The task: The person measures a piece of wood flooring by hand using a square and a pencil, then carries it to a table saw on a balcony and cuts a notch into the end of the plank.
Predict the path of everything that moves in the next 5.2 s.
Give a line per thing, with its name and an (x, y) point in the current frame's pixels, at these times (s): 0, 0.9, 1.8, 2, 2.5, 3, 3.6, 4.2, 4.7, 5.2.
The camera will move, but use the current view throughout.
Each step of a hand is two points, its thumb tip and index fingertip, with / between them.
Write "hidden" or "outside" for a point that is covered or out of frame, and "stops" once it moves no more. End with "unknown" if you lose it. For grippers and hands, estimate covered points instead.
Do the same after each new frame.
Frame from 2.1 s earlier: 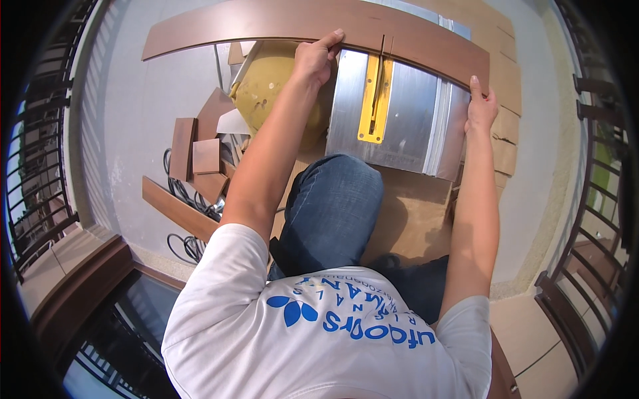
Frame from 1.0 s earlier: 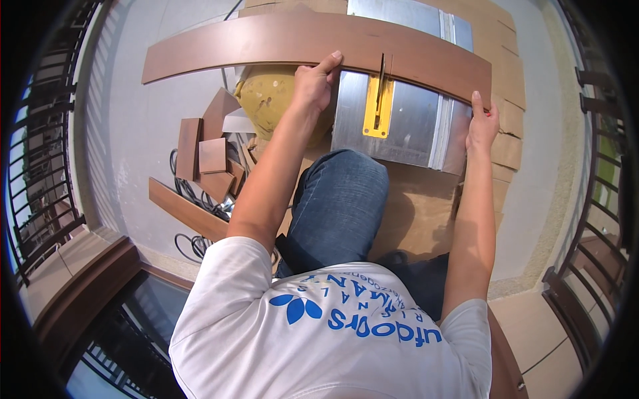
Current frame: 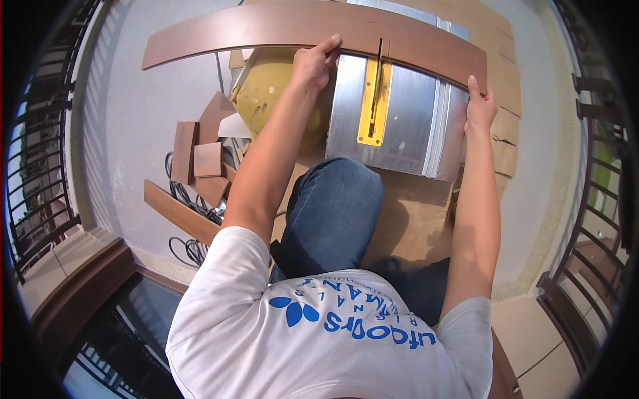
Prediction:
long brown wood flooring plank: (318, 23) (315, 37) (317, 46) (317, 47) (317, 22) (316, 30) (317, 32) (316, 42) (316, 47) (316, 25)
left hand: (336, 38)/(334, 38) (333, 53)/(332, 51) (332, 63)/(329, 61) (333, 65)/(329, 62) (335, 36)/(333, 36) (334, 44)/(332, 43) (334, 47)/(332, 45) (330, 58)/(327, 55) (331, 62)/(328, 60) (333, 39)/(332, 37)
right hand: (471, 78)/(478, 83) (470, 92)/(478, 93) (470, 101)/(476, 102) (470, 101)/(475, 102) (470, 76)/(477, 79) (470, 84)/(476, 86) (469, 88)/(479, 93) (468, 96)/(476, 98) (468, 101)/(476, 103) (469, 79)/(478, 83)

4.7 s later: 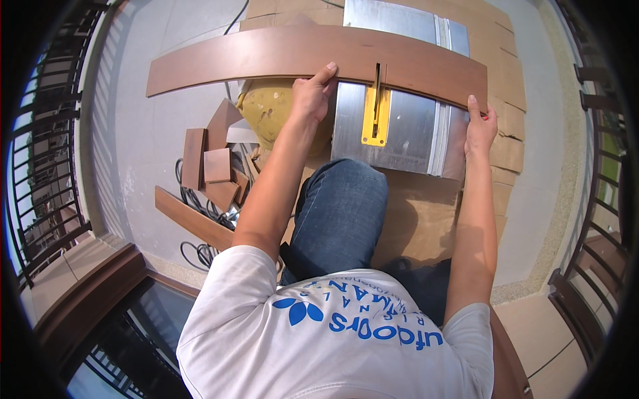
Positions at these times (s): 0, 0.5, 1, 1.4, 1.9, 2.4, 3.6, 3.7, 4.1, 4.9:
long brown wood flooring plank: (318, 51) (316, 29) (316, 41) (317, 47) (317, 51) (315, 31) (317, 51) (319, 49) (317, 28) (316, 27)
left hand: (332, 65)/(329, 63) (334, 42)/(332, 40) (333, 56)/(329, 53) (332, 64)/(328, 61) (331, 67)/(328, 63) (331, 44)/(329, 42) (329, 69)/(325, 65) (330, 66)/(327, 62) (332, 40)/(329, 40) (331, 40)/(329, 39)
right hand: (470, 97)/(479, 100) (470, 75)/(480, 79) (470, 87)/(479, 90) (470, 93)/(478, 96) (471, 96)/(478, 99) (468, 76)/(477, 81) (468, 96)/(476, 97) (468, 94)/(478, 97) (467, 74)/(476, 80) (467, 73)/(477, 80)

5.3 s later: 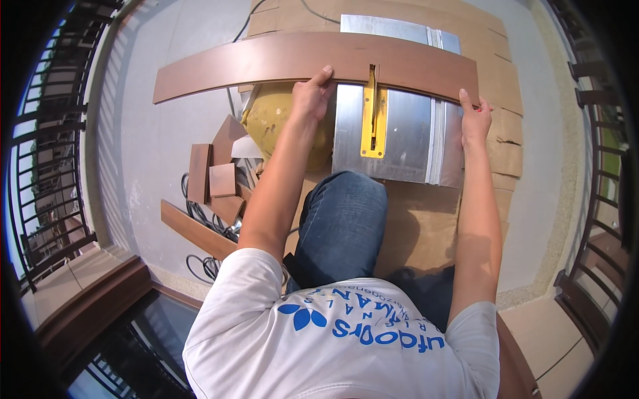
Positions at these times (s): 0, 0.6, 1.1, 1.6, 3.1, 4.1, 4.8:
long brown wood flooring plank: (313, 55) (316, 63) (316, 67) (314, 43) (316, 64) stops
red pencil: (477, 107) (478, 118) (478, 121) (477, 94) (477, 117) stops
left hand: (328, 68)/(326, 67) (327, 79)/(326, 77) (326, 83)/(325, 80) (327, 57)/(325, 55) (329, 78)/(326, 75) (313, 80)/(317, 78) (306, 77)/(308, 75)
right hand: (461, 91)/(470, 94) (463, 100)/(471, 101) (462, 104)/(470, 106) (460, 78)/(469, 84) (464, 102)/(472, 104) (466, 106)/(475, 109) (463, 103)/(469, 105)

